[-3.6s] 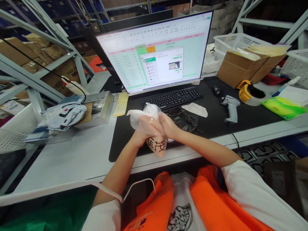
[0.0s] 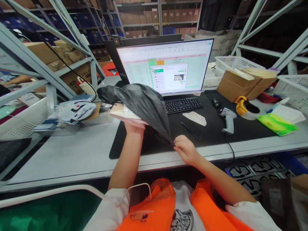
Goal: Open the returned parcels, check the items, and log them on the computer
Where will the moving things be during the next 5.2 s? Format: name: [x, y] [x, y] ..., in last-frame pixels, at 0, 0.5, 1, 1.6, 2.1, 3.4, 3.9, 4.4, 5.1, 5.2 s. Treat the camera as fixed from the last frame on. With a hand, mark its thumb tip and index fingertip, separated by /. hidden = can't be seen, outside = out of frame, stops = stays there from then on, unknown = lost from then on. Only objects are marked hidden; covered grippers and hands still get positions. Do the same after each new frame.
peach garment in frosted bag: hidden [170, 128] [151, 134] [150, 150] [158, 127] [161, 142] [165, 144] hidden hidden hidden
black plastic mailer with label: [142, 106] [162, 110] [154, 128] [155, 136] [148, 132] [154, 136] [155, 136] [156, 138] [161, 140] [161, 141]
right hand: [175, 146]/[175, 149] [175, 116]/[175, 107] [166, 130]/[169, 133] [163, 154]/[149, 150] [168, 125]/[165, 120] [170, 138]/[174, 141] [170, 144]/[166, 134] [164, 154]/[159, 143] [182, 136]/[185, 141] [182, 133]/[185, 139]

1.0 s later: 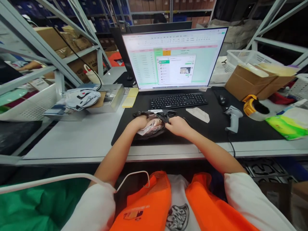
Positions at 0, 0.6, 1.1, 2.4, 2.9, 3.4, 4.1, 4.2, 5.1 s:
peach garment in frosted bag: [151, 126] [149, 141] [159, 120] [161, 135] [164, 137] hidden hidden hidden hidden
black plastic mailer with label: [155, 121] [154, 128] [147, 124] [153, 128] [155, 128] [155, 130] [160, 132] [160, 133] [159, 137]
left hand: [152, 120]/[149, 120] [155, 128]/[156, 132] [144, 135]/[149, 128] [156, 146]/[155, 141] [147, 132]/[152, 130] [163, 136]/[162, 134] [158, 142]/[154, 145] [159, 143]/[157, 145] [161, 141]/[163, 136]
right hand: [166, 124]/[169, 127] [161, 146]/[148, 142] [169, 119]/[167, 114] [169, 132]/[173, 136] [169, 138]/[166, 128] [163, 147]/[159, 136] [182, 131]/[184, 136] [182, 128]/[185, 134] [166, 150]/[161, 137]

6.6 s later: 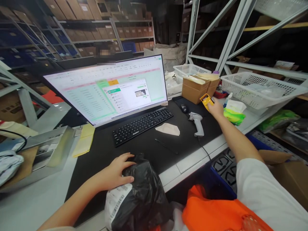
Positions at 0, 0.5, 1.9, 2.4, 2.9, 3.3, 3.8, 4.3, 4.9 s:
black plastic mailer with label: [137, 194] [128, 201] [133, 201] [138, 195] [138, 200] [142, 199] [139, 199] [135, 202] [125, 194]
yellow tape dispenser: [208, 102] [206, 123] [183, 155] [173, 158] [176, 163] [187, 162] [173, 171] [178, 144] [220, 127]
left hand: [132, 178]/[135, 165] [161, 127]/[159, 137] [120, 182]/[114, 201] [121, 195]/[112, 213] [142, 180]/[142, 164] [156, 185]/[155, 170] [163, 185]/[156, 184] [143, 199]/[132, 213] [126, 178]/[131, 167]
right hand: [208, 103]/[213, 99] [221, 117]/[212, 122] [183, 149]/[178, 143] [168, 154]/[165, 147] [171, 164]/[166, 152] [184, 164]/[180, 157] [171, 173]/[176, 169] [153, 174]/[153, 175] [218, 124]/[220, 123]

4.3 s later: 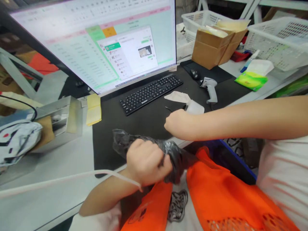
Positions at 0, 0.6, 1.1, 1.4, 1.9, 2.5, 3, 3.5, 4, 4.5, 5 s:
black plastic mailer with label: [156, 154] [145, 150] [143, 145] [143, 139] [145, 136] [134, 137] [132, 137] stops
yellow tape dispenser: [193, 109] [235, 95] [232, 72] [217, 72] [220, 77] stops
left hand: [165, 151]/[157, 161] [144, 137]/[146, 129] [144, 124]/[140, 134] [133, 122]/[132, 114] [133, 130]/[133, 121] [117, 132]/[113, 128] [99, 128]/[103, 127] [102, 129]/[105, 127] [103, 129]/[106, 126] stops
right hand: [169, 135]/[168, 136] [237, 89]/[238, 89] [236, 68]/[238, 68] [213, 70]/[211, 72] [188, 103]/[187, 100] [192, 94]/[191, 90] [189, 76]/[192, 72] [188, 77]/[190, 73] [188, 77]/[189, 73] [175, 74]/[175, 70] [188, 76]/[190, 72]

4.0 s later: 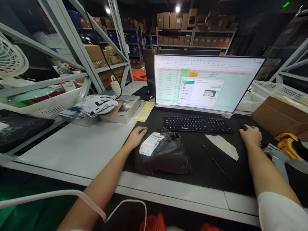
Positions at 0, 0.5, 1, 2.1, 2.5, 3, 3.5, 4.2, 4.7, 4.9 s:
black computer mouse: [247, 130] [250, 132] [248, 130] [253, 128] [248, 131] stops
right hand: [242, 129]/[245, 126] [229, 119]/[230, 116] [244, 128]/[247, 126] [246, 124]/[251, 119] [203, 124]/[201, 118] [210, 129]/[212, 126] [204, 122]/[206, 120] [201, 121]/[203, 120] [199, 122]/[204, 121] [198, 123]/[204, 121]

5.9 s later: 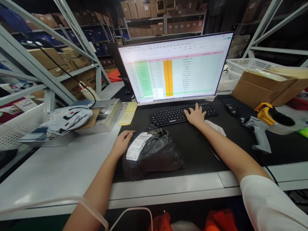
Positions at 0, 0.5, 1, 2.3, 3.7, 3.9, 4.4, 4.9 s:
left hand: [132, 133]/[135, 133] [132, 133]/[135, 133] [132, 133]/[136, 133] [132, 133]/[136, 134] [133, 140]/[139, 132] [134, 141]/[139, 134] [134, 135]/[138, 135] unknown
right hand: [184, 110]/[189, 109] [191, 107]/[194, 103] [226, 110]/[230, 104] [226, 108]/[228, 105] stops

